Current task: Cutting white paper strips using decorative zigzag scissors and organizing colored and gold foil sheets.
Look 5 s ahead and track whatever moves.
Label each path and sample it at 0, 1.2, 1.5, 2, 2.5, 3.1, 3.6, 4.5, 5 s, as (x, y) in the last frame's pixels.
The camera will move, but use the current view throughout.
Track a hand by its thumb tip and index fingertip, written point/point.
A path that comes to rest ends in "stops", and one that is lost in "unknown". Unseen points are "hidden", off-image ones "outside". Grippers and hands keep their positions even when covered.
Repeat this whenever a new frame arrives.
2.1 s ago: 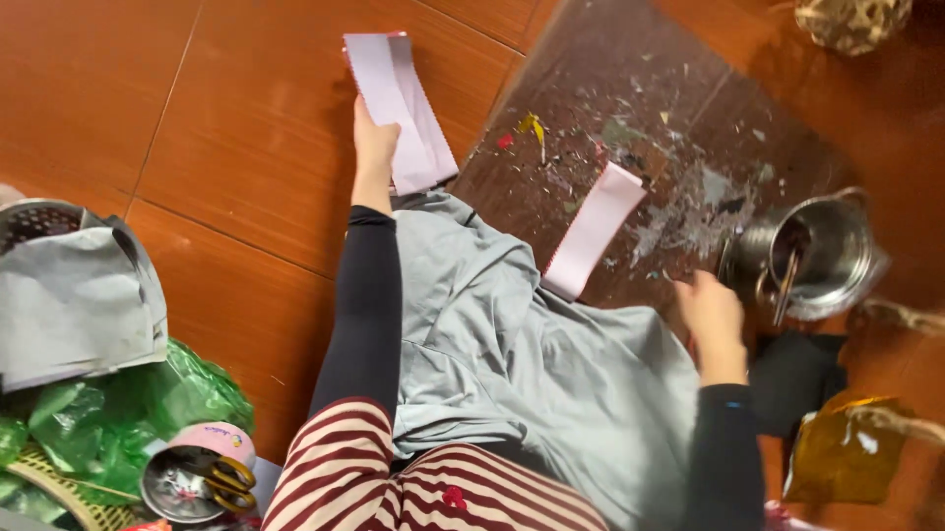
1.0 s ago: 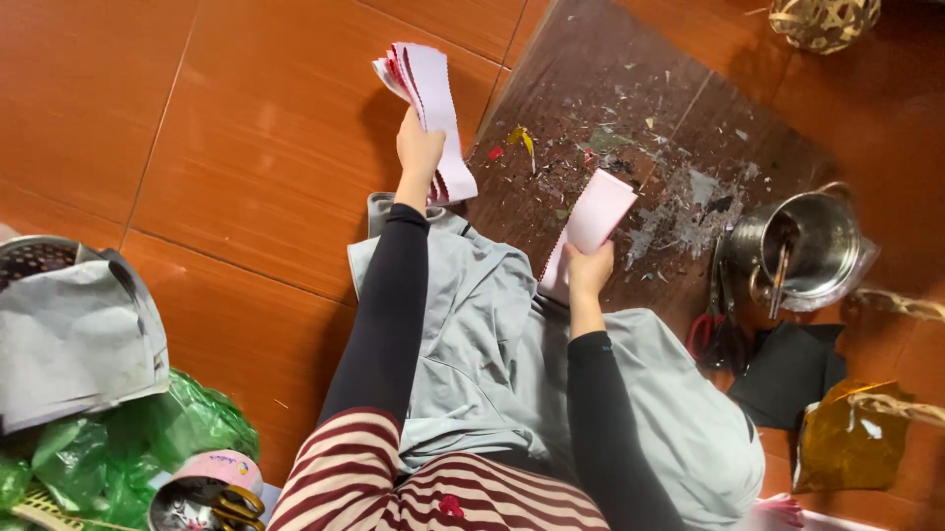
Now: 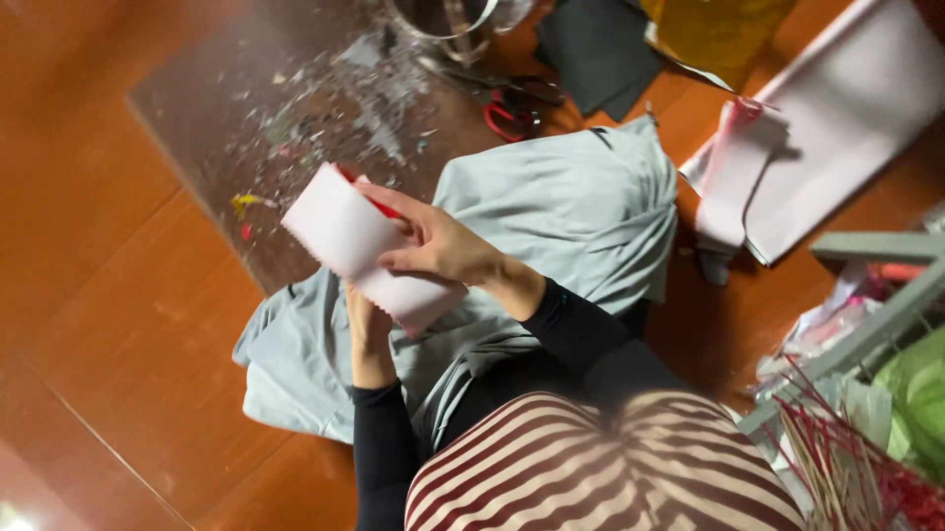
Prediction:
stack of white and red zigzag paper strips: (369, 251) (386, 251) (376, 252) (394, 251) (400, 234) (380, 249) (412, 254) (548, 169) (782, 227)
thin bundle of white zigzag paper strips: (362, 243) (405, 239) (412, 256) (420, 267) (399, 227) hidden hidden hidden hidden
left hand: (378, 263)/(368, 238) (383, 252)/(362, 218) (370, 255)/(341, 222) (374, 256)/(346, 223) (394, 259)/(376, 224) (369, 251)/(333, 226) (410, 272)/(402, 239) (503, 258)/(496, 215) (586, 368)/(594, 343)
right hand: (383, 266)/(357, 188) (411, 231)/(398, 172) (405, 233)/(404, 177) (402, 228)/(405, 215) (375, 163)/(375, 142) (480, 320)/(461, 297) (391, 195)/(391, 179) (588, 174)/(559, 178) (768, 223)/(779, 189)

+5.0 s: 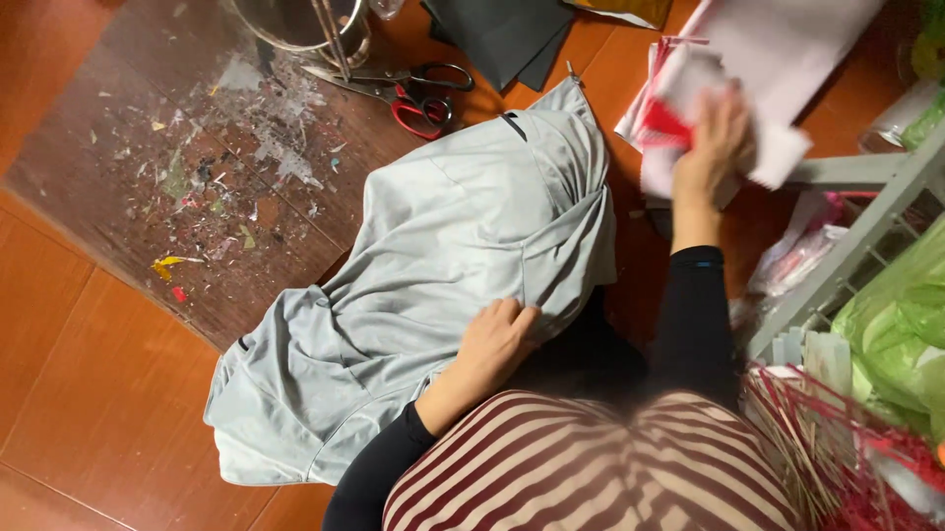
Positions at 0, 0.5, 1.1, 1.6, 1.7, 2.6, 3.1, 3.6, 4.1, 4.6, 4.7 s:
stack of white and red zigzag paper strips: (716, 130) (690, 144) (688, 133) stops
stack of gold foil sheets: (620, 9) (620, 9) outside outside outside (236, 194) (223, 226) (225, 217) (258, 204) (250, 217) (257, 215)
small gold foil piece: hidden hidden hidden hidden hidden hidden (258, 224) (263, 186) outside (670, 2) (670, 2)
left hand: (536, 348)/(538, 320) (550, 350)/(556, 333) (404, 265)/(398, 278) (395, 267)/(391, 280) (396, 268)/(392, 282) (280, 295)/(302, 273) (252, 287)/(263, 273) (272, 271)/(265, 264) (261, 273)/(262, 269) (290, 276)/(281, 265) (281, 271)/(280, 259)
right hand: (698, 131)/(701, 91) (661, 132)/(653, 96) outside outside outside (369, 183)/(362, 159) (323, 220)/(310, 202) (315, 209)/(322, 218) outside (403, 163)/(396, 174) (378, 369)/(335, 394)

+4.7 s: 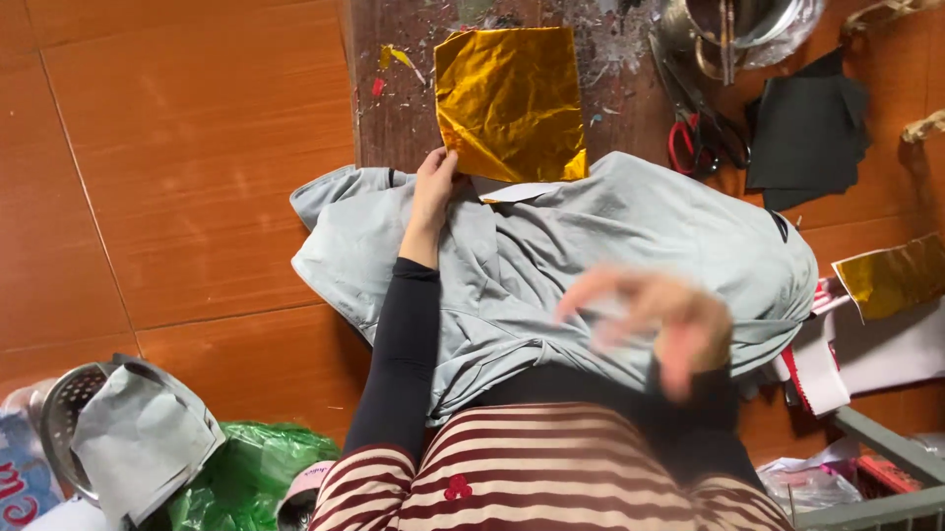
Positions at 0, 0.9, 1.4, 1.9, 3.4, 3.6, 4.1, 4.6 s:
stack of gold foil sheets: (509, 105) (502, 101) (496, 95) (505, 94) (639, 220) (865, 129) outside outside
gold foil sheet with white back: hidden hidden hidden hidden outside (669, 106) (686, 88) (686, 88)
left hand: (456, 156)/(460, 147) (452, 136)/(452, 132) (452, 124)/(462, 121) (452, 122)/(467, 119) (450, 194)/(460, 160) (385, 148)/(406, 141) (405, 130)/(414, 134) (394, 131)/(397, 132)
right hand: (702, 359)/(624, 338) (472, 162)/(471, 154) (479, 167)/(489, 142) (483, 167)/(501, 170) (759, 215)/(756, 164) (893, 234)/(909, 215) outside outside

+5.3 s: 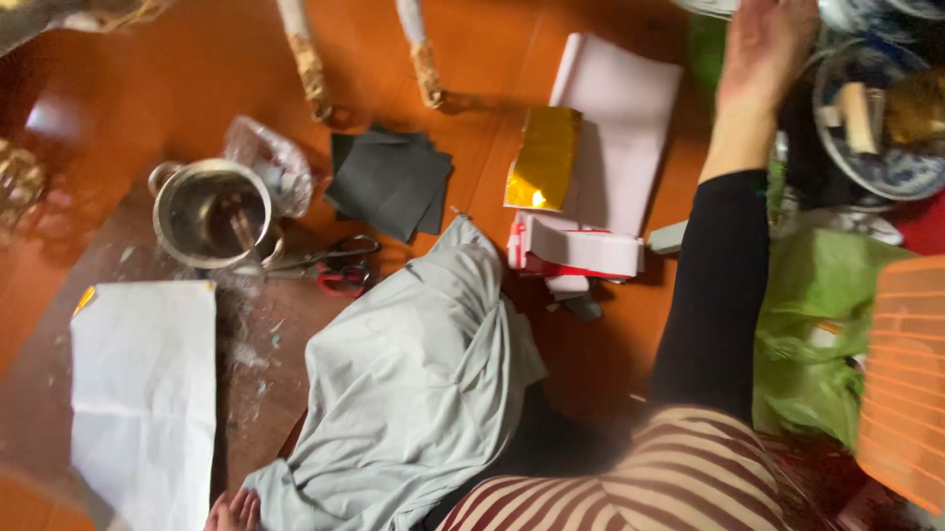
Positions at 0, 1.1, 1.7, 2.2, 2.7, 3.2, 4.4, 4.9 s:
gold foil sheet with white back: (145, 406) outside outside outside (10, 506) (132, 428) stops
left hand: (212, 489)/(222, 477) (273, 405)/(263, 392) (162, 504)/(156, 484) (148, 502)/(162, 487) (164, 455)/(177, 445) (258, 413)/(261, 422) (273, 387)/(230, 389) (276, 384)/(227, 391)
right hand: (771, 3)/outside (222, 436)/(198, 436) (164, 366)/(133, 361) (201, 334)/(210, 335) (224, 310)/(237, 308) (278, 319)/(288, 316) (280, 313)/(286, 304) (307, 379)/(275, 361)

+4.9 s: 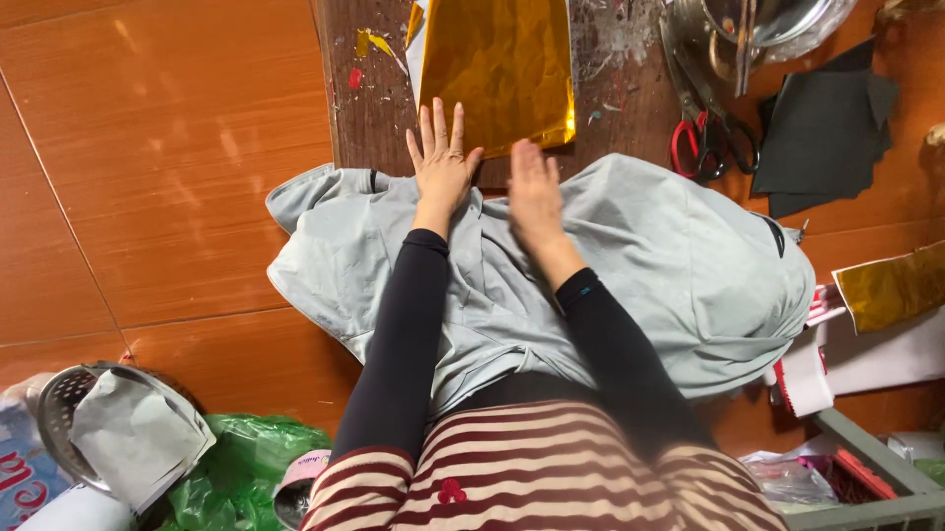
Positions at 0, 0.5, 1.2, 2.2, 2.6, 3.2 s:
gold foil sheet with white back: (495, 74) (499, 70) (556, 132) (607, 261) (604, 281) (568, 245)
left hand: (480, 151)/(457, 106) (496, 161)/(464, 106) (472, 127)/(453, 97) (477, 269)/(467, 260) (472, 318)/(461, 312) (470, 315)/(447, 256)
right hand: (509, 184)/(520, 144) (550, 102)/(566, 100) (639, 178)/(645, 174) (710, 251)/(713, 231) (715, 241)/(722, 223) (683, 244)/(686, 234)

